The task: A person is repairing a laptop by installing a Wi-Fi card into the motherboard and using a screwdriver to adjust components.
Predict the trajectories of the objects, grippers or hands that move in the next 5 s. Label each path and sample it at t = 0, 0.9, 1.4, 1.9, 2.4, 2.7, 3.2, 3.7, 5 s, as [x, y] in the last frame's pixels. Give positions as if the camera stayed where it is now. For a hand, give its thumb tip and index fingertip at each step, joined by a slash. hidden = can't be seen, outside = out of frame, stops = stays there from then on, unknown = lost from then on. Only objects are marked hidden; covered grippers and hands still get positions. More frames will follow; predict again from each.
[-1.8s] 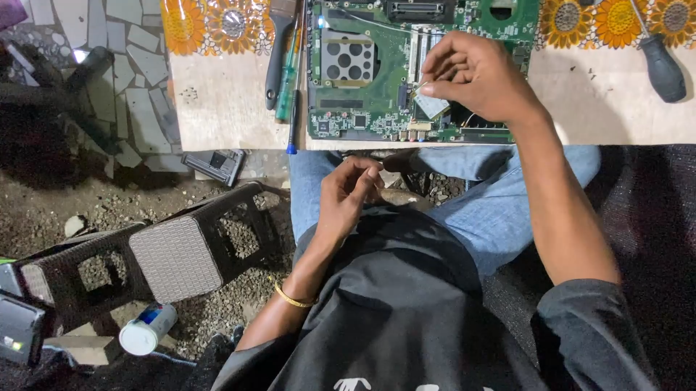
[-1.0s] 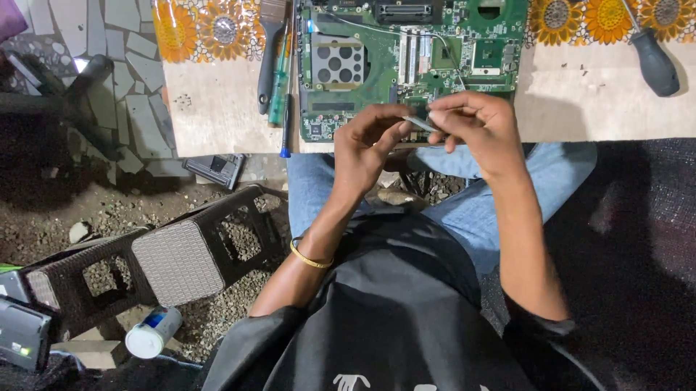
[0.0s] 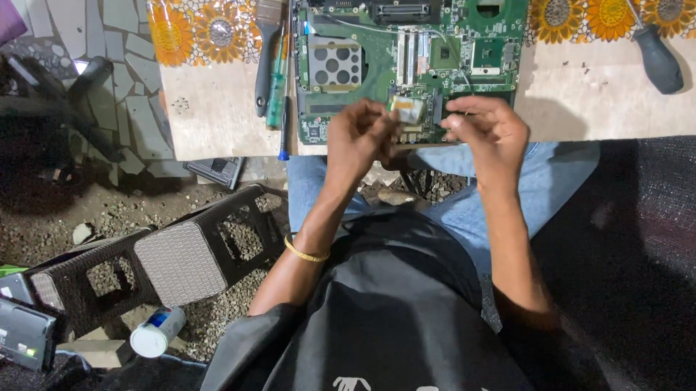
small Wi-Fi card with white label: [407, 110] [416, 108] [382, 91] [305, 88] [300, 71] [307, 70] [288, 60] [316, 52] [285, 54]
green laptop motherboard: [409, 63] [409, 63] [409, 63] [409, 63] [408, 65] [410, 64] [406, 61] [423, 60] [411, 55]
left hand: [393, 111]/[392, 115] [397, 113]/[405, 117] [363, 105]/[373, 104] [288, 101]/[298, 100] [283, 82]/[294, 85] [292, 77]/[299, 85] [271, 73]/[284, 78] [290, 75]/[308, 75] [268, 64]/[279, 73]
right hand: [449, 116]/[461, 101] [443, 117]/[451, 107] [444, 119]/[458, 102] [501, 109]/[526, 83] [502, 102]/[526, 79] [497, 106]/[520, 82] [498, 105]/[516, 80] [511, 98]/[519, 78] [515, 98]/[540, 67]

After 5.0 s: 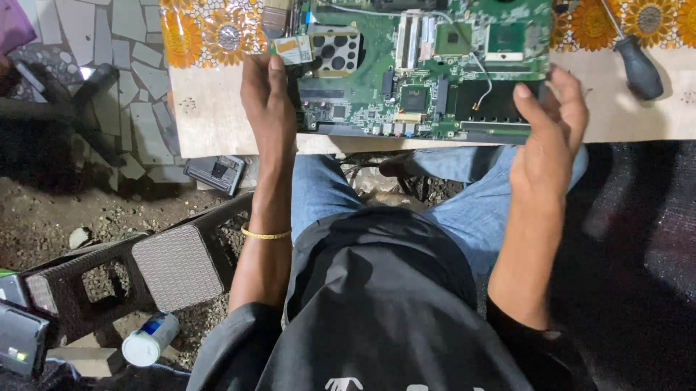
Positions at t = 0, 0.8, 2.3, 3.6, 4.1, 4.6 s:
small Wi-Fi card with white label: [293, 50] [327, 61] [300, 65] hidden outside [341, 61]
green laptop motherboard: [419, 52] [439, 65] [454, 53] [429, 93] [422, 97] [420, 96]
black laptop bottom case: [419, 52] [442, 68] [454, 54] [438, 93] [432, 99] [430, 99]
left hand: [276, 60]/[286, 69] [314, 73]/[320, 79] [291, 84]/[299, 84] unknown
right hand: [519, 97]/[545, 66] [514, 170]/[630, 74] [574, 148]/[635, 81] [455, 157]/[447, 150] [456, 162]/[441, 140] [462, 158]/[443, 139]

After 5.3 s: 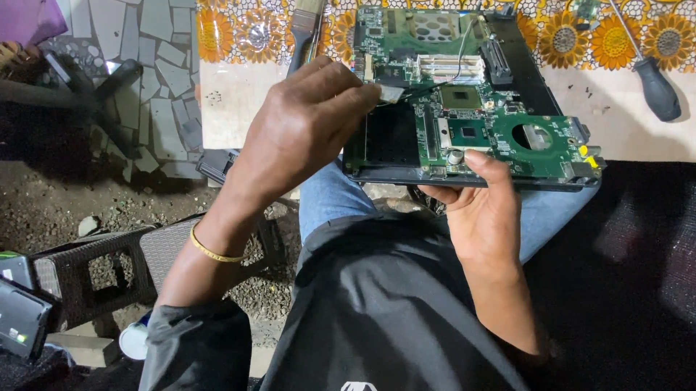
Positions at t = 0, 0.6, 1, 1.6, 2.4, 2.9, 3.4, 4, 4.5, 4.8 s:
small Wi-Fi card with white label: [387, 93] [386, 114] [434, 53] [412, 48] [387, 42] [383, 102] [390, 126] [392, 123] stops
green laptop motherboard: [446, 91] [442, 100] [443, 102] [440, 109] [438, 105] [434, 106] [442, 100] [445, 104] stops
black laptop bottom case: [455, 95] [451, 101] [452, 104] [449, 108] [448, 102] [443, 104] [450, 100] [453, 104] stops
left hand: [367, 102]/[373, 94] [366, 128]/[371, 118] [355, 117]/[374, 98] outside [375, 40]/[376, 15] [372, 110]/[383, 104] [377, 132]/[380, 136] [387, 135]/[388, 139] [387, 138]/[385, 145] [392, 138]/[387, 146]
right hand: [476, 158]/[461, 133] [464, 173]/[451, 151] [464, 175]/[452, 149] [449, 181]/[437, 179] [454, 182]/[442, 162] [451, 178]/[432, 172] [460, 171]/[441, 167] [464, 176]/[440, 178] stops

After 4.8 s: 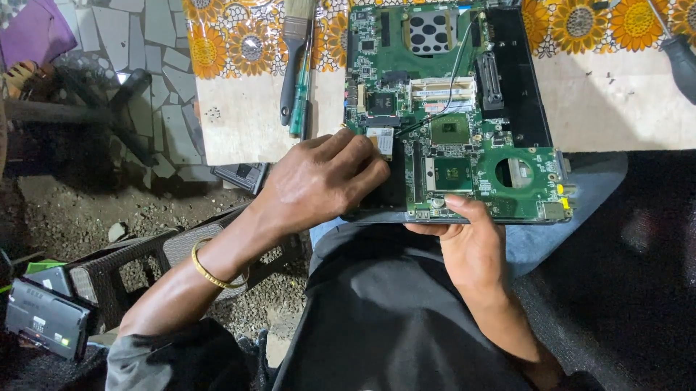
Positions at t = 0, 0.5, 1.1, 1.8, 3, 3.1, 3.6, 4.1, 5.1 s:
small Wi-Fi card with white label: [380, 143] [383, 145] [385, 150] [385, 158] [355, 133] [355, 121] [359, 56] [336, 73] [375, 265]
green laptop motherboard: [437, 114] [437, 116] [438, 116] [437, 123] [436, 127] [438, 130] [453, 135] [462, 135] [525, 139]
black laptop bottom case: [446, 113] [446, 114] [446, 114] [446, 118] [445, 121] [446, 124] [462, 126] [467, 122] [505, 128]
left hand: [376, 158]/[373, 165] [377, 163]/[380, 169] [383, 176]/[377, 165] [382, 181]/[377, 174] [345, 138]/[337, 127] [343, 124]/[338, 115] [347, 63]/[341, 52] [320, 85]/[319, 77] [341, 246]/[334, 218]
right hand: [458, 191]/[432, 192] [458, 192]/[432, 191] [457, 198]/[435, 185] [454, 206]/[437, 188] [460, 196]/[448, 187] [465, 199]/[459, 195] [479, 216]/[513, 188] [528, 178]/[510, 170] [541, 162]/[517, 136]

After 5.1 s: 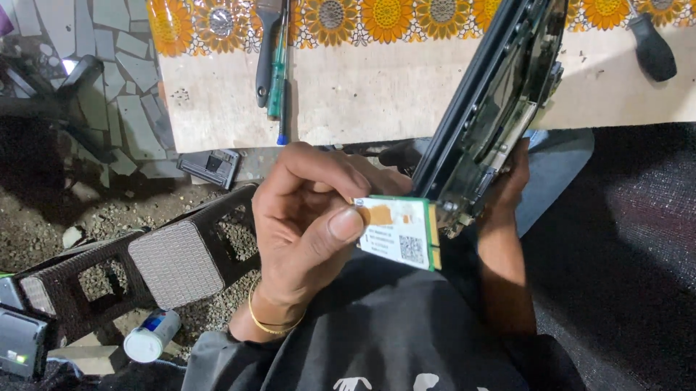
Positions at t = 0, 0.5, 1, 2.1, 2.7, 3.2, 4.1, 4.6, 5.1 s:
small Wi-Fi card with white label: [397, 232] [326, 163] [288, 98] [295, 92] [295, 88] [308, 96] [313, 103] [322, 107] [304, 93]
green laptop motherboard: [509, 119] [481, 124] [440, 77] [459, 71] [458, 73] [441, 62] [421, 65] [419, 50] [419, 46]
black laptop bottom case: [489, 109] [469, 107] [439, 66] [459, 59] [464, 59] [450, 48] [433, 46] [427, 37] [425, 32]
left hand: [361, 215]/[351, 188] [301, 157]/[297, 144] [279, 113]/[275, 102] [283, 105]/[280, 99] [285, 102]/[280, 95] [289, 109]/[287, 103] [299, 113]/[292, 107] [306, 116]/[301, 110] [288, 104]/[285, 98]
right hand: [525, 140]/[500, 117] [539, 146]/[522, 130] [536, 81]/[529, 91] [571, 92]/[598, 68] [570, 105]/[605, 81] [605, 67]/[581, 37] [562, 46]/[532, 32] [531, 35]/[534, 18] [533, 63]/[541, 33]

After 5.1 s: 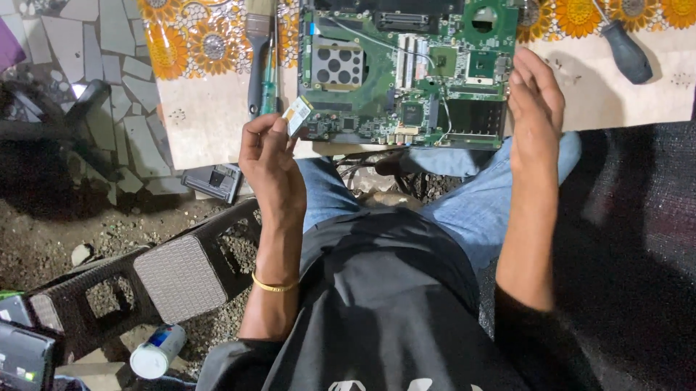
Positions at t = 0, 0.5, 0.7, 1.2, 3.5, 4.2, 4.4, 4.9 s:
small Wi-Fi card with white label: [296, 116] [334, 126] [350, 129] [344, 106] hidden hidden hidden [249, 13]
green laptop motherboard: [407, 67] [412, 73] [414, 77] [423, 71] [477, 112] [482, 108] [468, 99] [450, 88]
black laptop bottom case: [407, 63] [405, 72] [404, 77] [393, 80] stops
left hand: [280, 127]/[277, 121] [323, 136]/[315, 129] [340, 134]/[335, 128] [331, 109]/[327, 102] outside/[278, 5] outside outside [241, 41]/[241, 31]
right hand: [516, 83]/[523, 54] [504, 145]/[514, 120] [507, 145]/[514, 124] [532, 115]/[538, 94] [677, 115]/[644, 68] [663, 71]/[667, 43] [639, 46]/[647, 47] [587, 47]/[591, 40]

